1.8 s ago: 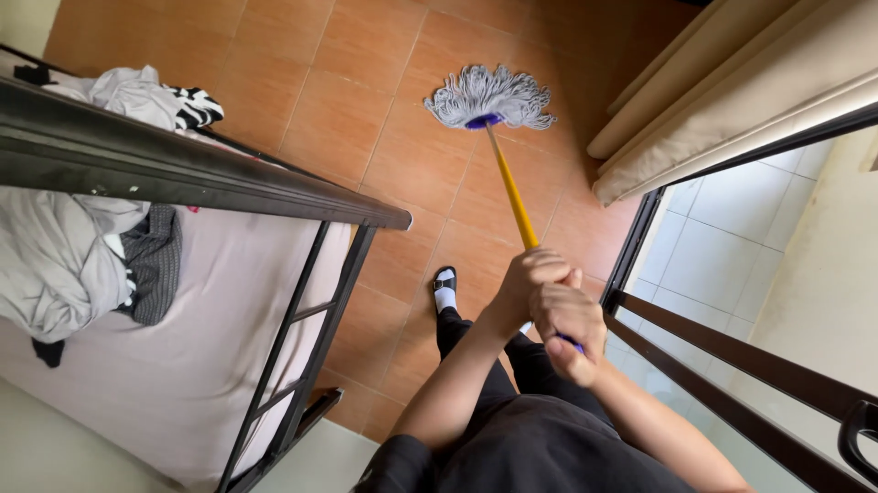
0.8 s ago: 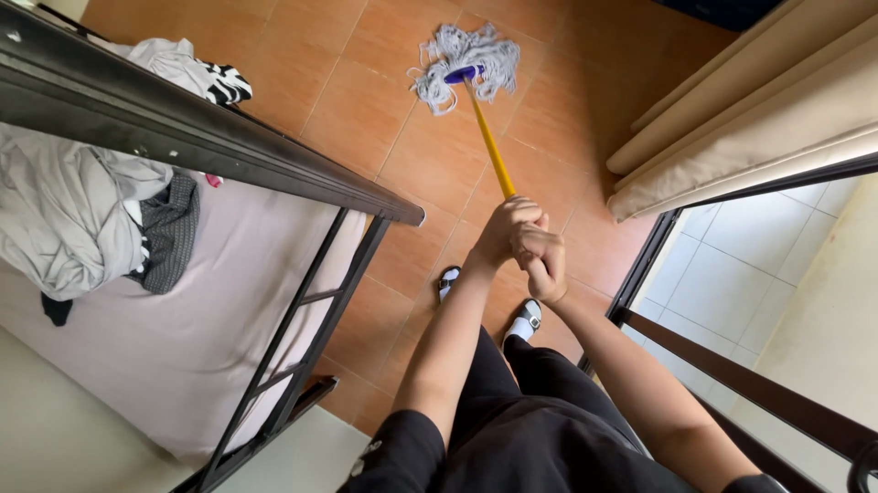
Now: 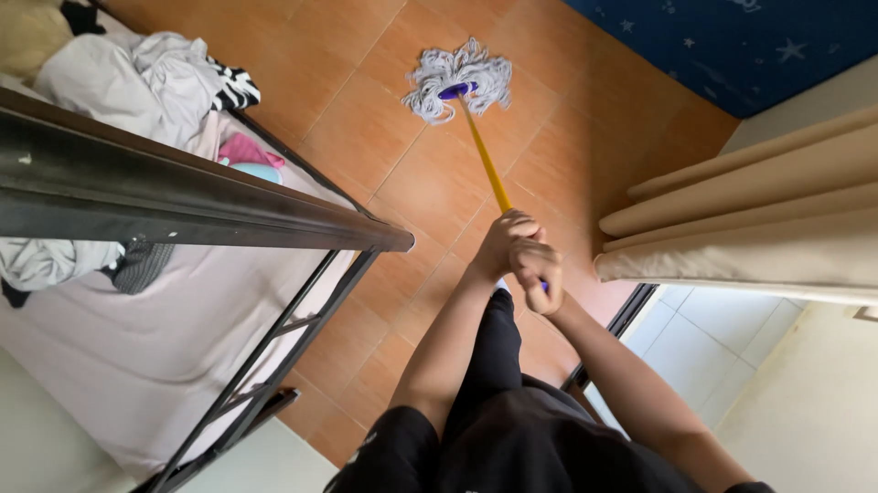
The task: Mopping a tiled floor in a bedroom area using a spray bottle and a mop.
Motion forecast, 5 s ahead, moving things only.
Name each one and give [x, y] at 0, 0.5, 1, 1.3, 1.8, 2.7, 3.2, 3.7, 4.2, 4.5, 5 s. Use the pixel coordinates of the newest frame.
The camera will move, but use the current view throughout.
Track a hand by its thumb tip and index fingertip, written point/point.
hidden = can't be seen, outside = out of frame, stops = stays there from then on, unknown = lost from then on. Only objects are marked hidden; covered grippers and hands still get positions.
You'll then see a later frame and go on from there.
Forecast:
string mop with yellow handle: [490, 170] [518, 129] [601, 124] [626, 115] [564, 43] outside outside outside [583, 119] [624, 128] [537, 271]
left hand: [541, 234]/[529, 242] [615, 170]/[599, 195] [685, 145]/[676, 167] [728, 119]/[721, 141] [641, 52]/[636, 74] outside outside outside [582, 46]/[586, 53] [615, 58]/[633, 65] [527, 186]/[541, 197]
right hand: [524, 275]/[528, 281] [642, 199]/[629, 220] [790, 176]/[771, 183] outside/[837, 138] [740, 19]/[733, 42] outside outside outside outside outside [615, 157]/[612, 144]

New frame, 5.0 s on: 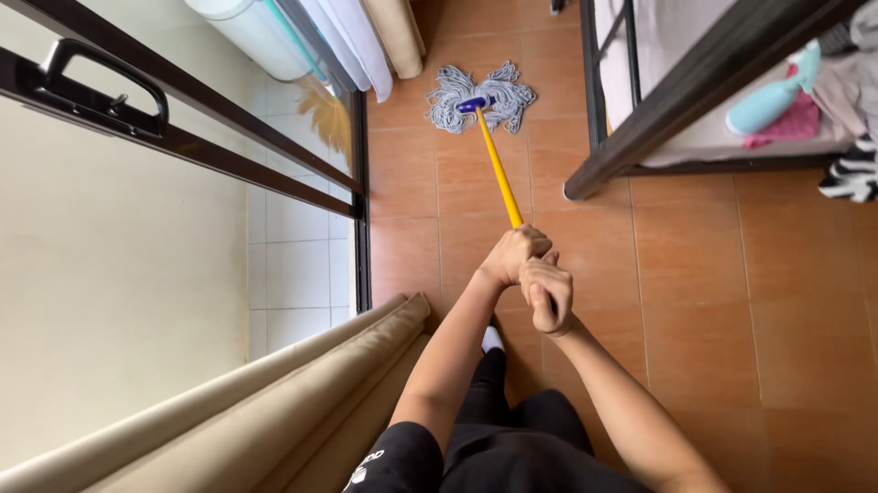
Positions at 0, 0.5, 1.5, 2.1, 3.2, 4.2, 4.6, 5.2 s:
string mop with yellow handle: [502, 181] [498, 104] outside outside [474, 109] [470, 246] [598, 407] [601, 395]
left hand: [555, 256]/[536, 258] [567, 204]/[535, 213] [555, 56]/[539, 68] [595, 43]/[565, 66] [575, 166]/[547, 182] [548, 304]/[528, 311] [705, 477]/[660, 482] [671, 443]/[645, 446]
right hand: [533, 283]/[537, 304] [527, 241]/[532, 233] [535, 35]/[537, 58] [572, 6]/[573, 31] [562, 199]/[570, 198] [540, 372]/[545, 369] outside outside

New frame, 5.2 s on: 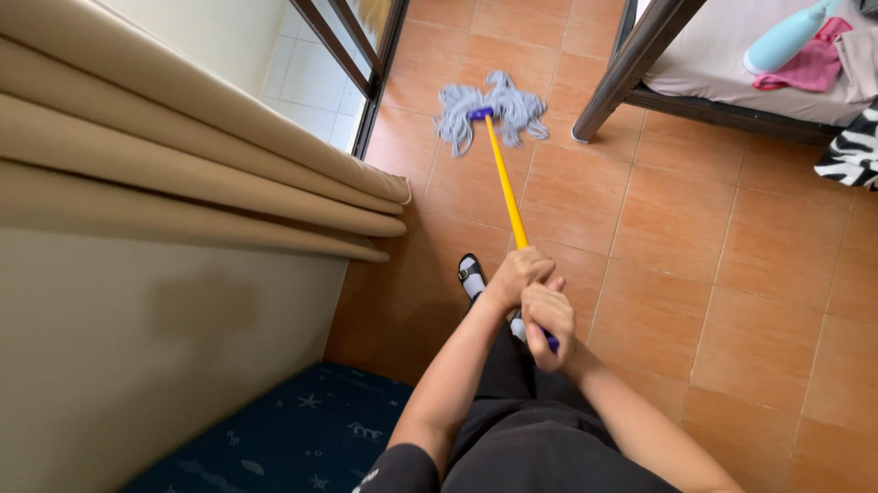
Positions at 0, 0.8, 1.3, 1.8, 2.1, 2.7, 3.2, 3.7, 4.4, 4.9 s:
string mop with yellow handle: [509, 194] [525, 262] [563, 284] [581, 292] [597, 275] [608, 297] [689, 245] [794, 268] outside outside
left hand: [561, 279]/[538, 277] [577, 344]/[550, 341] [604, 403]/[583, 370] [582, 396]/[555, 374] [588, 376]/[561, 353] [574, 413]/[548, 380] [629, 348]/[610, 325] [734, 383]/[712, 354] [873, 382]/outside outside
right hand: [528, 327]/[534, 327] [523, 398]/[542, 410] [589, 416]/[583, 434] [539, 395]/[535, 421] [552, 371]/[546, 398] [537, 399]/[536, 423] [623, 326]/[615, 345] [738, 364]/[739, 386] outside outside

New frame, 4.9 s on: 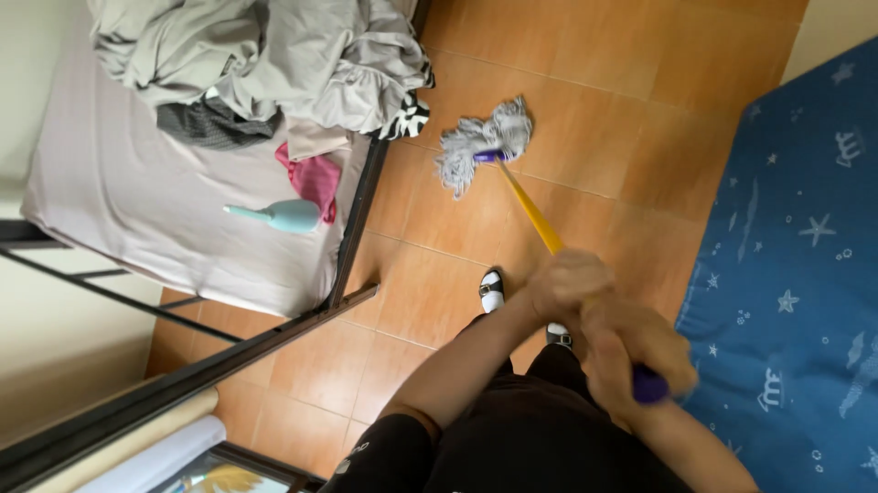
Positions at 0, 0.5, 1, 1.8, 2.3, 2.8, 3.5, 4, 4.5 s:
string mop with yellow handle: [535, 216] [525, 156] [540, 75] outside outside outside outside outside outside
left hand: [614, 319]/[604, 295] [546, 233]/[527, 241] [555, 172]/[541, 178] outside outside outside outside outside outside
right hand: [607, 331]/[601, 341] [503, 273]/[507, 281] [511, 183]/[520, 201] outside outside outside outside outside outside

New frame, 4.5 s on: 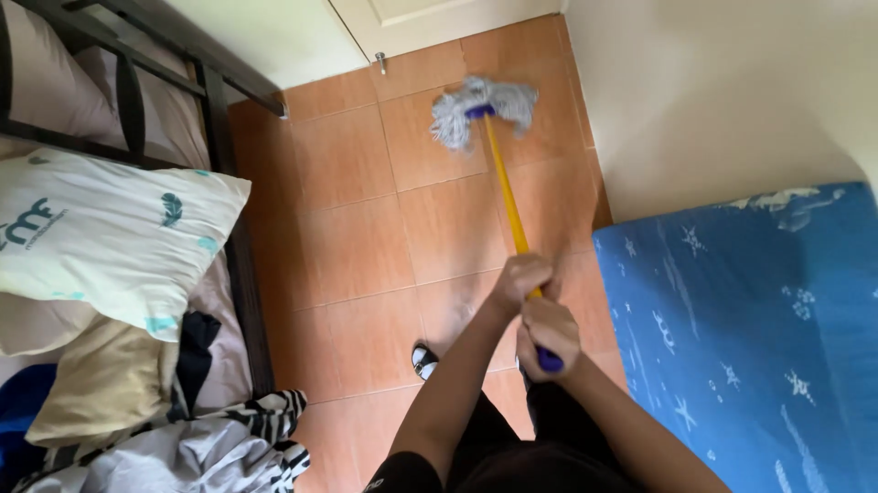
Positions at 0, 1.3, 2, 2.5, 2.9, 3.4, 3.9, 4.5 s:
string mop with yellow handle: [509, 201] [565, 104] [566, 109] [541, 104] [528, 214] [496, 223] [418, 319] [295, 238]
left hand: [561, 289]/[541, 291] [641, 202]/[608, 212] [655, 203]/[630, 219] [608, 170]/[593, 180] [643, 284]/[619, 301] [604, 263]/[588, 279] [518, 347]/[511, 373] [387, 239]/[386, 256]
right hand: [523, 324]/[537, 341] [596, 218]/[606, 237] [638, 234]/[653, 253] [591, 194]/[599, 203] [626, 362]/[663, 362] [591, 340]/[609, 341] [523, 490]/[534, 473] [384, 296]/[389, 287]

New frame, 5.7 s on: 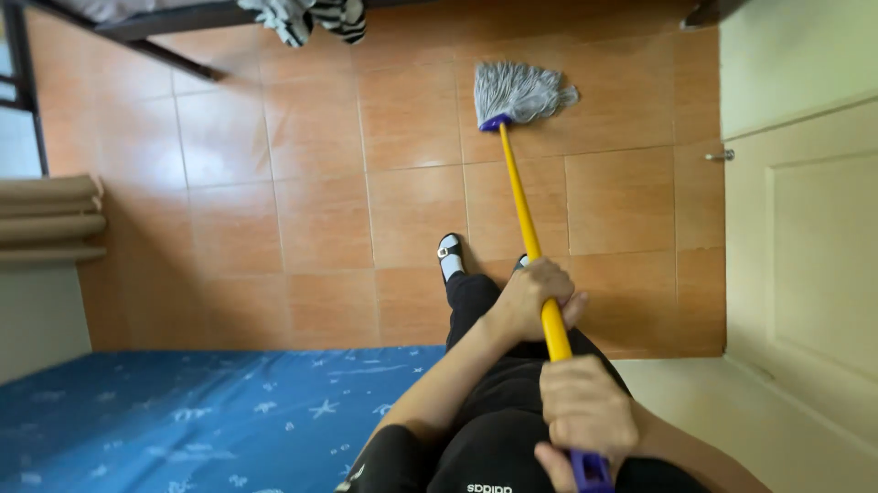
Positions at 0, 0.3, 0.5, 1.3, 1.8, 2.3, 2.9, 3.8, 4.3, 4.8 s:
string mop with yellow handle: [525, 219] [469, 240] [432, 192] [350, 222] [254, 182] [205, 213] [51, 196] outside outside outside
left hand: [584, 297]/[554, 308] [536, 287]/[522, 303] [499, 229]/[489, 245] [455, 257]/[449, 273] [352, 210]/[345, 219] [300, 220]/[297, 234] [158, 184]/[161, 203] [5, 144]/[0, 162] outside outside
right hand: [542, 435]/[569, 438] [536, 431]/[557, 428] [499, 331]/[510, 332] [437, 347]/[449, 340] [319, 268]/[326, 263] [265, 282]/[272, 279] [73, 250]/[74, 236] outside outside outside

